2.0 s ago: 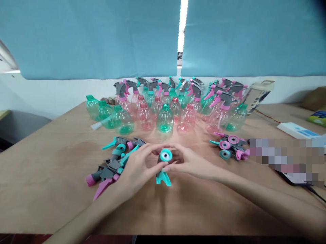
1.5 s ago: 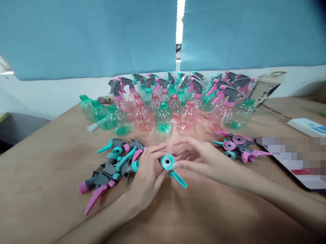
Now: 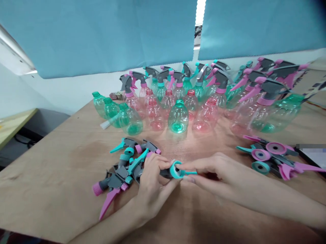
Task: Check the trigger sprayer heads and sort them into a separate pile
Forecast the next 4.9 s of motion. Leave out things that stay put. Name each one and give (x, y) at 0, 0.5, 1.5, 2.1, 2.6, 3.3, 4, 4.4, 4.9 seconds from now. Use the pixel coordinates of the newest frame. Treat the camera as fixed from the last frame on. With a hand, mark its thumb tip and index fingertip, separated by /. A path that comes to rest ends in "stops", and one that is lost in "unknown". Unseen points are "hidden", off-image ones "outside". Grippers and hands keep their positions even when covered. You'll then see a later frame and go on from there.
teal and grey trigger sprayer head: (175, 171) (175, 167) (170, 165) (175, 165) (178, 166) (178, 166) (177, 167) (172, 163) (174, 165)
small white gasket ring: (177, 169) (178, 167) (173, 163) (178, 165) (181, 166) (181, 167) (183, 187) (180, 170) (178, 162)
left hand: (179, 172)/(174, 169) (180, 169)/(174, 166) (170, 164)/(167, 162) (172, 164)/(174, 166) (173, 164)/(177, 167) (173, 165)/(177, 169) (171, 166)/(175, 165) (176, 165)/(172, 159) (182, 167)/(174, 161)
right hand: (188, 180)/(175, 182) (187, 171)/(181, 172) (184, 173)/(170, 162) (177, 182)/(177, 168) (174, 180)/(180, 167) (175, 180)/(179, 169) (179, 186)/(186, 189) (180, 175)/(183, 175) (187, 167)/(179, 168)

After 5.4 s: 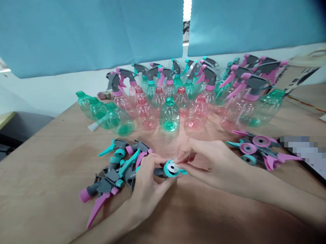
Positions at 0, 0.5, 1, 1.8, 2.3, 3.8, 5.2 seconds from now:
teal and grey trigger sprayer head: (168, 171) (170, 173) (170, 174) (170, 175) (172, 179) (172, 176) (241, 134)
small white gasket ring: (173, 167) (174, 171) (174, 172) (174, 172) hidden (173, 175) (245, 135)
left hand: (175, 172)/(169, 163) (176, 174)/(171, 166) (175, 175)/(171, 170) (175, 177)/(171, 170) (180, 184)/(176, 176) (175, 177)/(174, 170) (141, 150)/(144, 145)
right hand: (182, 165)/(180, 164) (183, 171)/(171, 157) (184, 176)/(169, 152) (181, 175)/(172, 159) (182, 181)/(169, 170) (178, 170)/(184, 167) (243, 141)/(230, 137)

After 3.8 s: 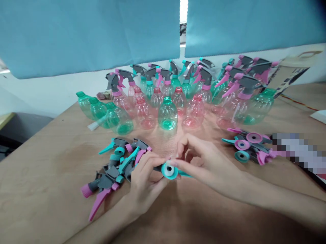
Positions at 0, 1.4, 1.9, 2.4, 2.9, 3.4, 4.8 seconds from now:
teal and grey trigger sprayer head: (169, 170) (234, 131) (236, 134) (237, 137) stops
pink and grey trigger sprayer head: (139, 147) (139, 147) (137, 146) (160, 143) (214, 181) (197, 172) (189, 166)
small white gasket ring: (169, 169) (236, 132) hidden hidden hidden hidden hidden
small white gasket ring: hidden hidden hidden (157, 139) (213, 170) (196, 165) (189, 160)
left hand: (172, 171)/(170, 164) (140, 147)/(142, 143) (134, 150)/(134, 143) (164, 146)/(158, 134) (229, 184)/(215, 172) (202, 173)/(202, 162) (193, 166)/(190, 154)
right hand: (174, 163)/(180, 161) (235, 138)/(223, 134) unknown

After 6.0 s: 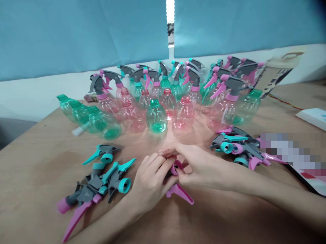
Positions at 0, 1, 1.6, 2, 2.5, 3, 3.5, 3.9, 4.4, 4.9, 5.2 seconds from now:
pink and grey trigger sprayer head: (174, 176) (171, 175) (172, 170) (171, 168) (171, 170) (175, 179) (175, 180) (175, 180) (174, 177) (175, 180) (175, 182)
small white gasket ring: hidden hidden (185, 169) (185, 169) (185, 167) (177, 168) (177, 169) (177, 169) (175, 167) (177, 171) (176, 171)
left hand: (177, 171)/(176, 161) (176, 170)/(172, 164) (177, 170)/(173, 160) (172, 165)/(171, 154) (174, 167)/(173, 156) (181, 177)/(178, 164) (182, 176)/(179, 165) (182, 177)/(179, 164) (182, 176)/(177, 163) (185, 177)/(179, 164) (184, 178)/(177, 170)
right hand: (180, 173)/(162, 157) (178, 169)/(165, 162) (183, 159)/(176, 153) (187, 176)/(186, 167) (187, 170)/(189, 167) (181, 166)/(179, 167) (187, 167)/(188, 171) (187, 167)/(187, 167) (185, 167)/(184, 166) (188, 168)/(187, 169) (184, 170)/(185, 174)

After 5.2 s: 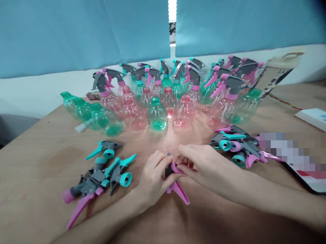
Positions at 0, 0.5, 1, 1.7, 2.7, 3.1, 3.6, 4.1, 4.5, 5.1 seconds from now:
pink and grey trigger sprayer head: (174, 174) (175, 170) (177, 176) (175, 175) (248, 146) (250, 146) (253, 145) stops
teal and grey trigger sprayer head: (118, 175) (118, 175) (118, 175) (118, 175) (122, 176) (150, 170) (179, 173) (177, 167) stops
small white gasket ring: (175, 165) (174, 164) (175, 169) (172, 168) (246, 144) (249, 145) (253, 145) stops
small white gasket ring: hidden hidden hidden hidden (128, 180) (153, 174) (184, 172) (179, 167) stops
left hand: (183, 173)/(176, 165) (182, 170)/(174, 160) (183, 173)/(169, 173) (180, 175)/(170, 154) (123, 189)/(128, 174) (152, 179)/(154, 169) (185, 177)/(181, 166) (180, 172)/(178, 163) (181, 173)/(179, 166) (179, 173)/(179, 168)
right hand: (183, 165)/(184, 168) (181, 163)/(180, 160) (174, 177)/(178, 175) (174, 176)/(173, 165) (247, 147)/(236, 141) (230, 168)/(217, 159) (195, 173)/(200, 183) (198, 172)/(193, 181) (187, 173)/(193, 177) (190, 170)/(185, 173)

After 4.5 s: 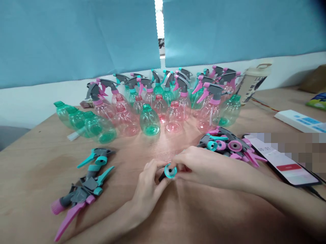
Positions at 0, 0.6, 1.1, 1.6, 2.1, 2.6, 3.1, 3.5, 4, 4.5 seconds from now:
right hand: (176, 175)/(181, 179) (180, 172)/(175, 175) (177, 175)/(177, 179) (172, 175)/(177, 175) (178, 170)/(176, 171) (182, 165)/(181, 173) (168, 164)/(172, 165) (170, 170)/(174, 172) (176, 166)/(179, 170) (179, 168)/(180, 172)

